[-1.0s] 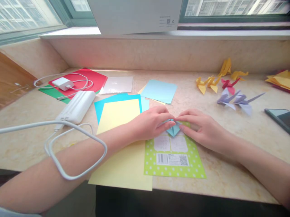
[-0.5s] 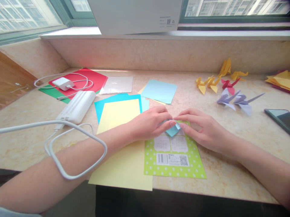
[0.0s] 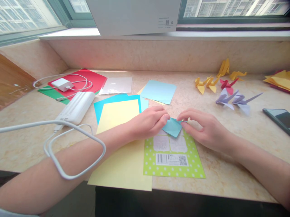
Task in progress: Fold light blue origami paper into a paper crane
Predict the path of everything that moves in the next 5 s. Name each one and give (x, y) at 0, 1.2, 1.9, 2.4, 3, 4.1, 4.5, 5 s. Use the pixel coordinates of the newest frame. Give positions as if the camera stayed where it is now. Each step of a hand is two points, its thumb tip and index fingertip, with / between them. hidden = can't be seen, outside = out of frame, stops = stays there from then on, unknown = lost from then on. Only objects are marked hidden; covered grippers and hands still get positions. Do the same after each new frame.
left hand: (169, 117)/(169, 124) (165, 118)/(168, 122) (166, 118)/(168, 123) (166, 118)/(168, 123) (162, 119)/(168, 126) (163, 122)/(173, 127) (162, 122)/(173, 127) (162, 124)/(173, 126)

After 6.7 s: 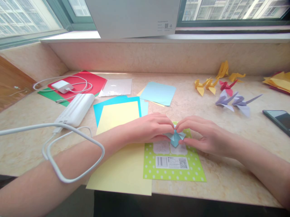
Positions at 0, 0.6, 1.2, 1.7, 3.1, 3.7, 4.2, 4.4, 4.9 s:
left hand: (171, 140)/(174, 139) (171, 142)/(171, 141) (173, 141)/(170, 141) (173, 139)/(170, 140) (171, 134)/(172, 134) (170, 133)/(173, 134) (170, 133)/(178, 134) stops
right hand: (182, 140)/(178, 135) (181, 143)/(177, 143) (181, 139)/(178, 142) (180, 137)/(174, 139) (177, 132)/(174, 130) (179, 135)/(176, 135) (180, 142)/(178, 143) (179, 143)/(176, 143) (180, 145)/(178, 148)

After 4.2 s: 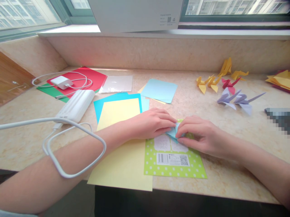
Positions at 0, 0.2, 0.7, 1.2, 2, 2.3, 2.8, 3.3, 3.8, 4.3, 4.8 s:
light blue origami paper: (174, 132) (173, 132) (173, 133) (173, 132) (174, 132) (174, 131) (174, 132) (175, 132) (175, 132) (176, 129) (178, 127)
left hand: (171, 131)/(179, 131) (171, 132)/(180, 132) (171, 131)/(178, 132) (171, 131)/(178, 131) (170, 131)/(177, 125) (170, 130)/(174, 125) (172, 132)/(175, 125) (172, 134)/(175, 124) (173, 134)/(176, 124) (174, 125)/(176, 119) (177, 124)/(174, 127)
right hand: (180, 139)/(178, 141) (180, 140)/(177, 140) (181, 142)/(179, 146) (180, 141)/(178, 143) (180, 136)/(178, 141) (179, 130)/(174, 125) (178, 130)/(172, 123) (178, 130)/(173, 123) (177, 130)/(175, 124) (179, 126)/(177, 120) (181, 125)/(178, 120)

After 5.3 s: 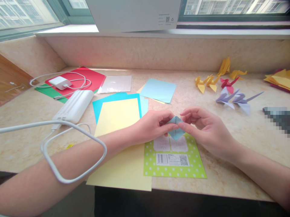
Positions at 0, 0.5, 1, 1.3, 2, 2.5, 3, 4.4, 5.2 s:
light blue origami paper: (176, 128) (171, 118) (171, 118) (172, 117) (175, 113) (175, 112) (176, 114) (173, 117) (175, 124)
left hand: (178, 127)/(174, 129) (178, 119)/(176, 117) (177, 118)/(175, 108) (175, 118)/(174, 113) (173, 119)/(180, 118) (178, 121)/(180, 120) (174, 118)/(180, 118) (174, 120)/(178, 113) (180, 124)/(177, 125)
right hand: (180, 125)/(180, 117) (186, 124)/(177, 123) (183, 127)/(173, 119) (183, 126)/(174, 119) (186, 120)/(178, 115) (184, 121)/(179, 116) (185, 121)/(181, 120) (182, 125)/(178, 124) (181, 123)/(177, 117)

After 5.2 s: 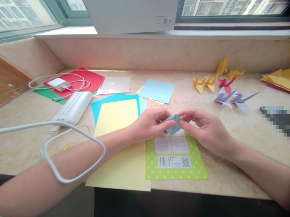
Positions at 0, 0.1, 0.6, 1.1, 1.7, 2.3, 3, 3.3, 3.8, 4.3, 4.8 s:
left hand: (178, 124)/(175, 126) (178, 123)/(176, 128) (175, 125)/(173, 129) (176, 125)/(175, 126) (173, 121)/(172, 123) (173, 123)/(174, 121) (174, 124)/(175, 122) (174, 124)/(175, 121) (171, 118)/(176, 109) (172, 117)/(175, 109) (175, 119)/(178, 115)
right hand: (179, 123)/(176, 118) (179, 124)/(177, 119) (178, 125)/(178, 124) (178, 123)/(177, 120) (182, 122)/(176, 115) (182, 123)/(175, 118) (183, 124)/(174, 117) (182, 125)/(174, 119) (183, 119)/(176, 113) (182, 122)/(173, 120) (178, 121)/(176, 117)

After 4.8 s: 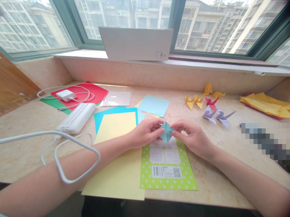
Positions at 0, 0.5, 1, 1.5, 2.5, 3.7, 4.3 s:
light blue origami paper: (166, 132) (166, 129) (167, 128) (167, 127) (167, 126) (169, 133) (172, 133)
left hand: (168, 131)/(171, 127) (166, 128)/(169, 120) (164, 122)/(169, 118) (162, 121)/(171, 120) (165, 125)/(172, 119) (168, 132)/(173, 122) (168, 137)/(174, 124)
right hand: (171, 133)/(169, 129) (173, 134)/(168, 131) (176, 130)/(171, 128) (177, 127)/(173, 130) (176, 133)/(171, 129) (174, 133)/(172, 128) (177, 130)/(169, 127)

